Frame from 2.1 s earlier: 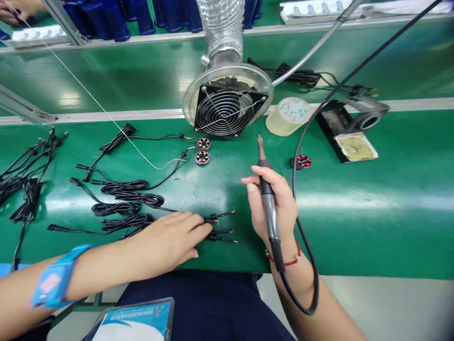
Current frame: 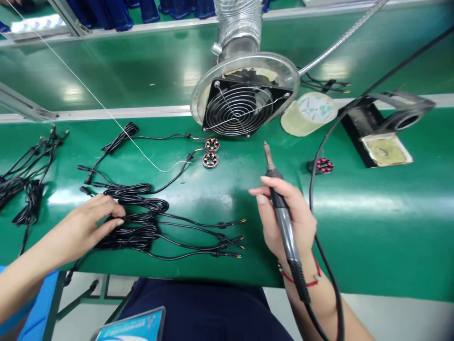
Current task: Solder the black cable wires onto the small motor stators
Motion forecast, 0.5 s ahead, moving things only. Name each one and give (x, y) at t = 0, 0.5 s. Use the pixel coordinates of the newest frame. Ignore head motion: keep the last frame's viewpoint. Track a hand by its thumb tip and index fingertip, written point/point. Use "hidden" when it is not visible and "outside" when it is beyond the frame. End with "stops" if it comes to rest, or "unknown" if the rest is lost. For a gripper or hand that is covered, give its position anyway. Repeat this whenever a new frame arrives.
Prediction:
bundled black cable: (145, 203) (142, 212)
left hand: (120, 216)/(120, 218) (135, 215)/(142, 205)

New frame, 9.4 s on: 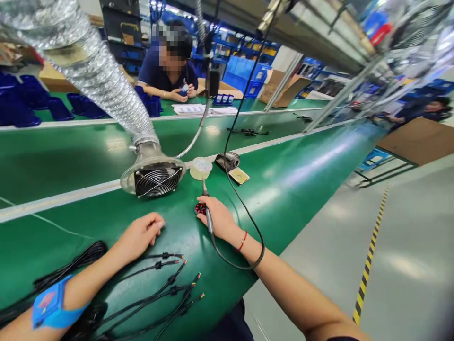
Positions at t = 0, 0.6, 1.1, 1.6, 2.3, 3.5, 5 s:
soldering iron: (208, 214) (188, 246) (195, 244) (198, 235) (209, 242) (208, 237) (200, 240)
red and black motor stator: (201, 208) (176, 240) (180, 240) (185, 238) (183, 233) stops
bundled black cable: (75, 263) (82, 261) (59, 280) (60, 284) (88, 261) (75, 269) (79, 265)
left hand: (165, 222)/(162, 230) (172, 229)/(166, 242) (174, 241)/(168, 248) (174, 252)/(169, 252) (174, 243)/(168, 247) (172, 243)/(175, 250) (171, 238)/(168, 244)
right hand: (199, 215)/(195, 201) (173, 247)/(170, 234) (174, 253)/(180, 234) (178, 248)/(183, 229) (193, 238)/(187, 222) (188, 233)/(191, 216) (186, 236)/(183, 219)

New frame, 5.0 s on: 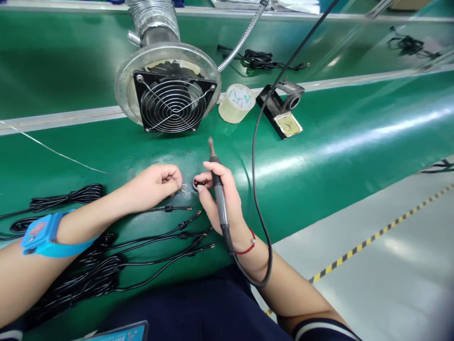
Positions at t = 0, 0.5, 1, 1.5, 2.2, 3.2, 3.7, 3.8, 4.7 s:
soldering iron: (220, 195) (230, 199) (250, 226) (251, 222) (250, 219) (207, 193) (216, 182) (226, 181) (204, 191)
bundled black cable: (70, 198) (69, 197) (73, 195) (78, 195) (79, 196) (76, 196) stops
left hand: (183, 186)/(178, 192) (179, 183)/(177, 189) (177, 182)/(177, 188) (177, 181)/(177, 187) (178, 180)/(176, 187) (176, 182)/(178, 186) (177, 178)/(179, 183) (177, 178)/(179, 182) (177, 181)/(178, 182)
right hand: (201, 187)/(202, 166) (212, 183)/(211, 162) (208, 207)/(215, 199) (210, 206)/(218, 195) (211, 203)/(218, 194) (192, 184)/(180, 165) (202, 175)/(196, 155) (209, 175)/(205, 154) (189, 185)/(181, 167)

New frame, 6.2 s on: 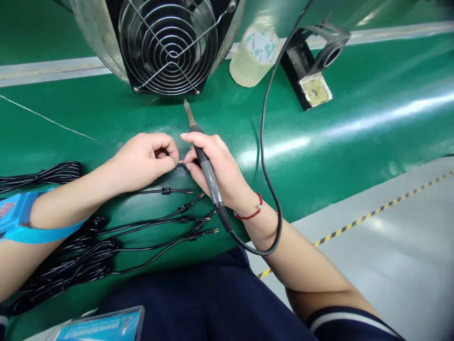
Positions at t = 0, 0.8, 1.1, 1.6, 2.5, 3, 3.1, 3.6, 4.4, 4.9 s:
soldering iron: (207, 170) (274, 208) (274, 209) (270, 202) (217, 165) (218, 172) (220, 171) (221, 172) (205, 171) (264, 199)
bundled black cable: (41, 176) (48, 176) (56, 175) (58, 175) (50, 177) (49, 178) (49, 178) (42, 177) (41, 176) (44, 174)
left hand: (175, 161)/(175, 165) (178, 163)/(176, 168) (178, 162)/(177, 167) (179, 160)/(177, 167) (177, 159)/(179, 162) (179, 154)/(178, 157) (182, 155)/(179, 160) (183, 160)/(182, 172) (176, 161)/(174, 166) (180, 165)/(177, 168)
right hand: (192, 165)/(177, 142) (230, 187)/(234, 180) (222, 189)/(232, 179) (227, 182)/(231, 167) (200, 158)/(189, 132) (193, 162)/(186, 136) (193, 162)/(189, 134) (194, 161)/(187, 135) (189, 161)/(173, 142) (220, 172)/(211, 150)

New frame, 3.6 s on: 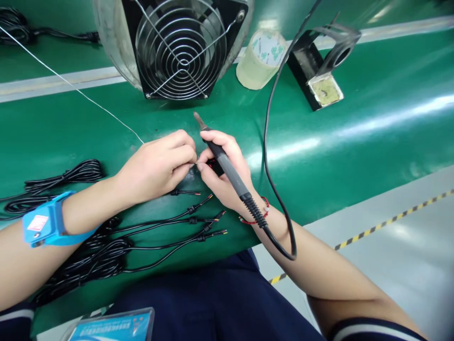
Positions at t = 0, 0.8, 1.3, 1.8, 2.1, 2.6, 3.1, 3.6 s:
soldering iron: (230, 172) (214, 172) (274, 198) (290, 218) (285, 214) (274, 200) (215, 174) (217, 167)
red and black motor stator: (214, 167) (209, 163) (206, 161) stops
bundled black cable: (65, 177) (64, 176) (67, 174) (82, 172) (87, 172) (86, 171) (77, 172) (67, 173)
left hand: (192, 161)/(190, 173) (184, 162)/(183, 168) (188, 166)/(185, 169) (187, 163)/(186, 170) (191, 164)/(187, 169) (191, 163)/(187, 170) (189, 164)/(188, 168) (185, 160)/(181, 163)
right hand: (202, 162)/(196, 137) (197, 163)/(183, 144) (229, 172)/(221, 151) (236, 193)/(242, 185) (237, 193)/(242, 186) (229, 184)/(231, 161) (207, 163)/(190, 143) (203, 165)/(191, 138)

